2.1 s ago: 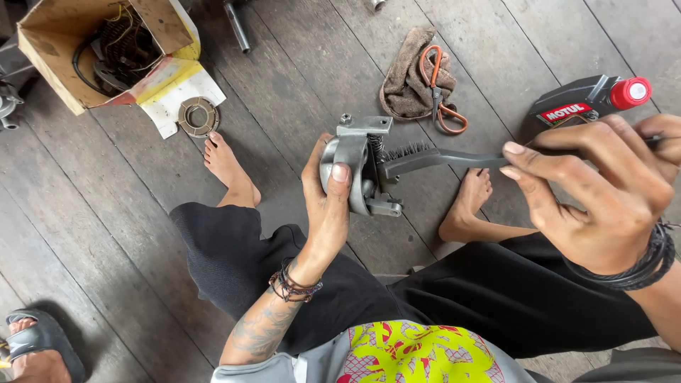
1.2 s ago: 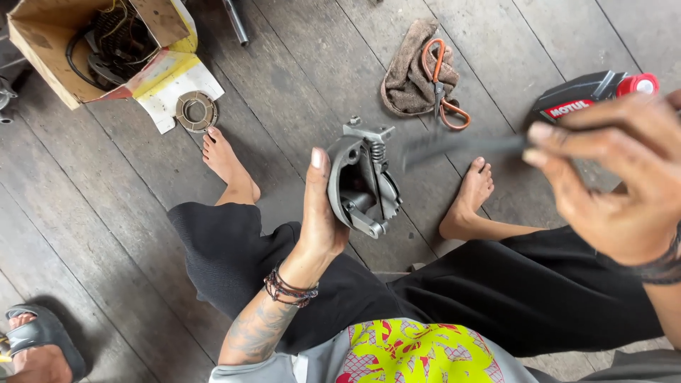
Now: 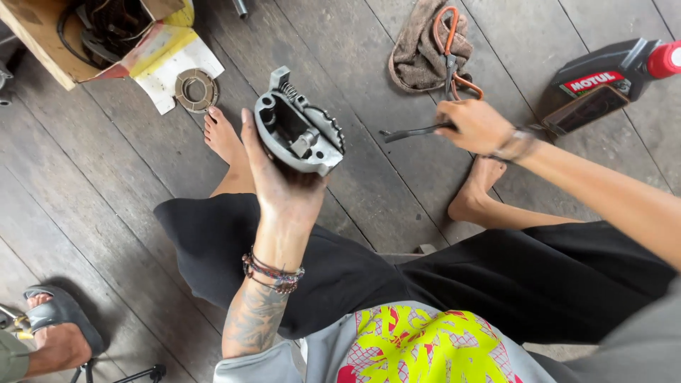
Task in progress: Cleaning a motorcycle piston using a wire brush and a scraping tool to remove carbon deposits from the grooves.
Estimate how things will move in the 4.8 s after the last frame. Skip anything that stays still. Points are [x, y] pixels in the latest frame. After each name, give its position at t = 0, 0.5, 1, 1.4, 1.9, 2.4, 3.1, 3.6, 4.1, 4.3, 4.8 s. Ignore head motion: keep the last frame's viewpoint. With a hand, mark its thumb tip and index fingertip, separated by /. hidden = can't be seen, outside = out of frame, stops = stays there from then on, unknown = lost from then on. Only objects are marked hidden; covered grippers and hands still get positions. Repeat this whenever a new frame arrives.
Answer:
grey metal engine housing with spring: [298, 130] [295, 137] [307, 137] [330, 134] [367, 191] [386, 219] [379, 202] [375, 197] [378, 201] [382, 201] [391, 208]
dark wire brush: [438, 128] [374, 164] [380, 181] stops
small metal sleeve nut: [384, 132] [384, 132] [384, 132] [430, 38] [563, 224] [452, 226] [434, 198] [424, 188] [421, 198] [426, 198] [436, 207]
left hand: [243, 105]/[294, 104] [241, 92]/[296, 94] [251, 112]/[314, 118] [272, 122]/[336, 105] [407, 195]/[371, 145] [420, 261]/[395, 169] [424, 222]/[383, 154] [420, 213]/[379, 150] [423, 219]/[384, 154] [428, 220]/[388, 154] [436, 230]/[402, 159]
right hand: [439, 133]/[444, 122] [374, 174]/[381, 169] [388, 136]/[393, 132] [428, 49]/[432, 42] [607, 213]/[603, 193] [503, 216]/[495, 195] [476, 183]/[462, 160] [450, 155]/[439, 148] [453, 167]/[442, 151] [447, 162]/[443, 149] [416, 179]/[510, 165]

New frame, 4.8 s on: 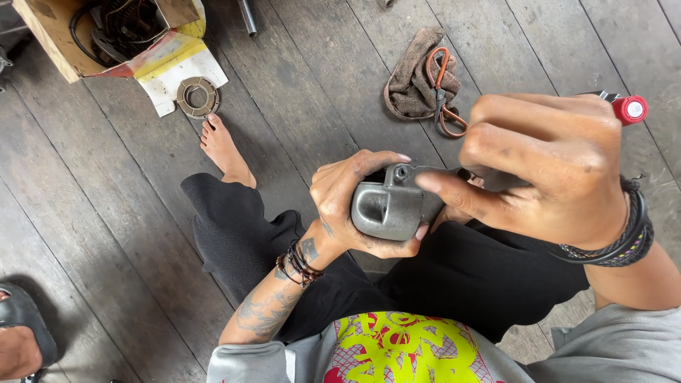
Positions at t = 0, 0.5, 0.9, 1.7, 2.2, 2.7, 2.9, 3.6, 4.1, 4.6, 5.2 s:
grey metal engine housing with spring: [388, 204] [387, 205] [387, 205] [385, 203] [386, 201] [377, 202] [370, 206] [372, 199] [376, 189] [378, 197] [377, 197]
small metal sleeve nut: [441, 175] [449, 182] [445, 179] [446, 174] [447, 173] [440, 176] [437, 188] [442, 184] [447, 177] [453, 170] [451, 170]
left hand: [428, 226]/[401, 162] [423, 228]/[400, 166] [421, 226]/[399, 165] [418, 224]/[396, 163] [418, 224]/[396, 162] [415, 225]/[390, 164] [409, 227]/[387, 169] [408, 224]/[390, 161] [411, 212]/[387, 153] [412, 221]/[390, 161] [409, 225]/[392, 162]
right hand: [414, 175]/[493, 168] [431, 205]/[454, 167] [451, 175]/[452, 164] [449, 216]/[428, 127] [437, 201]/[452, 147] [446, 168]/[431, 158] [463, 190]/[406, 183] [457, 192]/[418, 178] [422, 179]/[457, 153] [451, 196]/[417, 175] [457, 183]/[418, 168]

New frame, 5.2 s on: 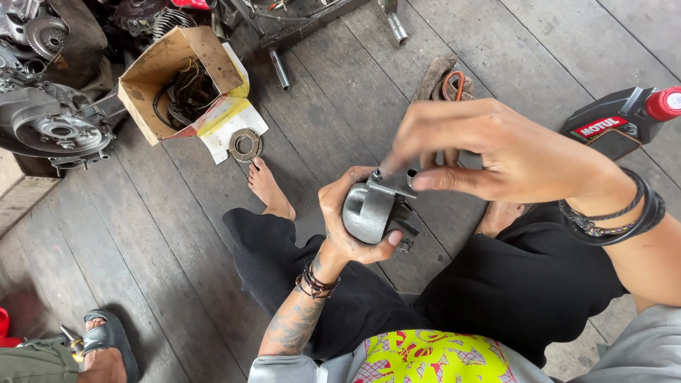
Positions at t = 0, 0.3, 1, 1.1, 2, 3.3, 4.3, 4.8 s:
grey metal engine housing with spring: [371, 209] [369, 204] [374, 209] [376, 209] [372, 205] [348, 202] [356, 188] [364, 191]
dark wire brush: [405, 224] hidden hidden hidden hidden hidden [518, 120] [523, 119]
small metal sleeve nut: [411, 177] [406, 172] [413, 180] [416, 180] [409, 175] [386, 169] [391, 148] [398, 150]
left hand: [398, 230]/[384, 178] [397, 224]/[378, 176] [403, 231]/[388, 180] [403, 231]/[388, 180] [394, 228]/[383, 181] [370, 228]/[365, 181] [382, 201]/[367, 167] [391, 204]/[370, 170]
right hand: [416, 187]/[386, 178] [415, 181]/[386, 150] [414, 193]/[415, 176] [412, 193]/[429, 176] [416, 200]/[413, 170] [396, 172]/[403, 167] [491, 121]/[518, 114] [504, 117]/[536, 115]

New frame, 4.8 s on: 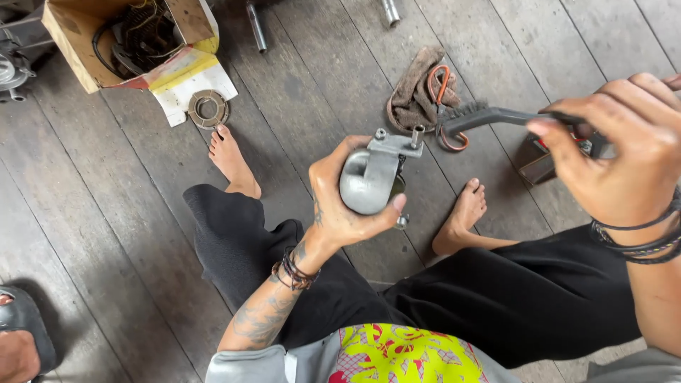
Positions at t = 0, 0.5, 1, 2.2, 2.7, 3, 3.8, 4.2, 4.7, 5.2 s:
grey metal engine housing with spring: [372, 177] [371, 179] [367, 185] [368, 190] [362, 192] [366, 186] [366, 151] [396, 149] [441, 162] [414, 191]
dark wire brush: [527, 119] [519, 121] [516, 126] [499, 151] [530, 119] [514, 123] [519, 120] [446, 127] [513, 101] [491, 113]
small metal sleeve nut: [417, 135] [416, 138] [412, 144] [413, 150] [406, 154] [411, 145] [376, 88] [373, 97] hidden hidden
left hand: [403, 194]/[381, 154] [400, 198]/[380, 153] [378, 201]/[355, 147] [379, 210]/[356, 152] [371, 213]/[349, 154] [379, 211]/[356, 151] [321, 124]/[395, 134] [371, 137]/[389, 134] [398, 180]/[419, 126] [410, 203]/[404, 164]
right hand: [524, 115]/[553, 117] [512, 116]/[543, 115] [509, 121]/[536, 130] [501, 147]/[517, 154] [539, 122]/[540, 123] [510, 133]/[530, 134] [541, 138]/[508, 136] [424, 195]/[441, 137] [480, 167]/[470, 131] [499, 130]/[468, 130]

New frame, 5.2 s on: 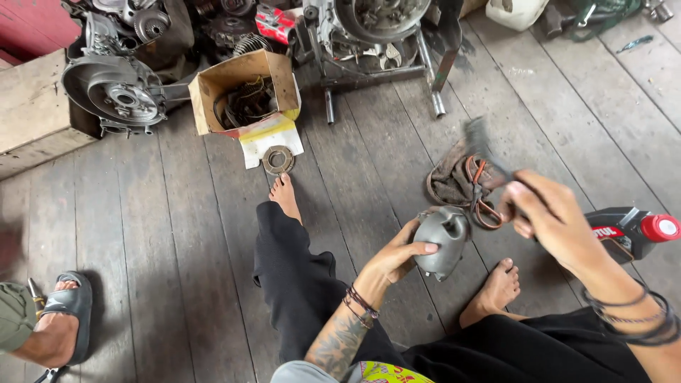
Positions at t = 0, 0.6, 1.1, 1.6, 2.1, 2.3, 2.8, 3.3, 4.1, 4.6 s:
grey metal engine housing with spring: [441, 240] [422, 238] [432, 254] [398, 231] [413, 236] [427, 237] [429, 223] [423, 236] [439, 224] [420, 221]
dark wire brush: [505, 177] [439, 292] [455, 298] [416, 288] [431, 293] [443, 281] [445, 261] [431, 280] [454, 271] [436, 284]
left hand: [436, 246]/[435, 219] [400, 210]/[425, 213] [418, 224]/[436, 226] [380, 213]/[409, 214] [403, 219]/[424, 211] [424, 222]/[430, 214] [433, 196]/[429, 198] [439, 210]/[427, 201] [450, 230]/[450, 217] [430, 231]/[433, 213]
right hand: [511, 189]/[487, 188] [439, 304]/[430, 308] [454, 304]/[439, 307] [416, 298]/[404, 303] [434, 305]/[421, 307] [444, 284]/[429, 283] [449, 262]/[430, 261] [433, 283]/[419, 280] [455, 280]/[437, 279] [435, 288]/[417, 292]

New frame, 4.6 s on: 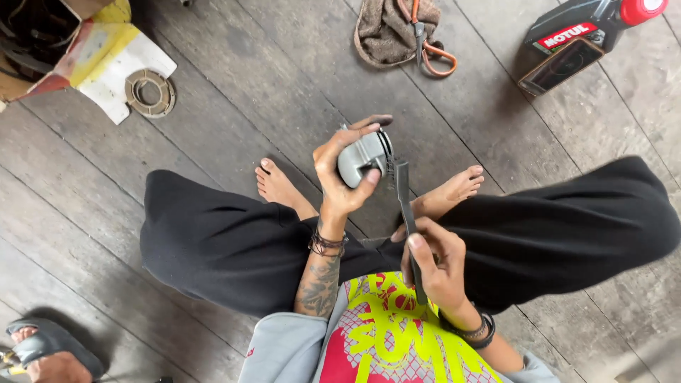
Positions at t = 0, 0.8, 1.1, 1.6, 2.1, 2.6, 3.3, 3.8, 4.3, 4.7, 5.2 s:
grey metal engine housing with spring: [365, 156] [353, 160] [355, 158] [361, 164] [362, 170] [344, 158] [340, 145] [341, 148] [338, 156] [347, 173] [339, 136]
dark wire brush: [411, 227] [418, 194] [419, 204] [419, 208] [421, 209] [407, 196] [389, 197] [394, 195] [398, 206] [411, 212] [397, 174]
left hand: [383, 170]/[379, 133] [382, 180]/[340, 107] [381, 180]/[333, 104] [384, 185]/[329, 108] [384, 192]/[332, 106] [373, 181]/[303, 84] [362, 166]/[300, 83] [363, 164]/[305, 86] [362, 172]/[298, 92] [372, 185]/[306, 115] [364, 150]/[349, 90]
right hand: [412, 236]/[391, 241] [424, 199]/[401, 210] [423, 213]/[402, 221] [423, 216]/[400, 222] [427, 219]/[402, 225] [413, 212]/[393, 219] [394, 208]/[380, 219] [399, 206]/[380, 216] [407, 214]/[386, 226] [420, 220]/[397, 232] [402, 181]/[382, 195]

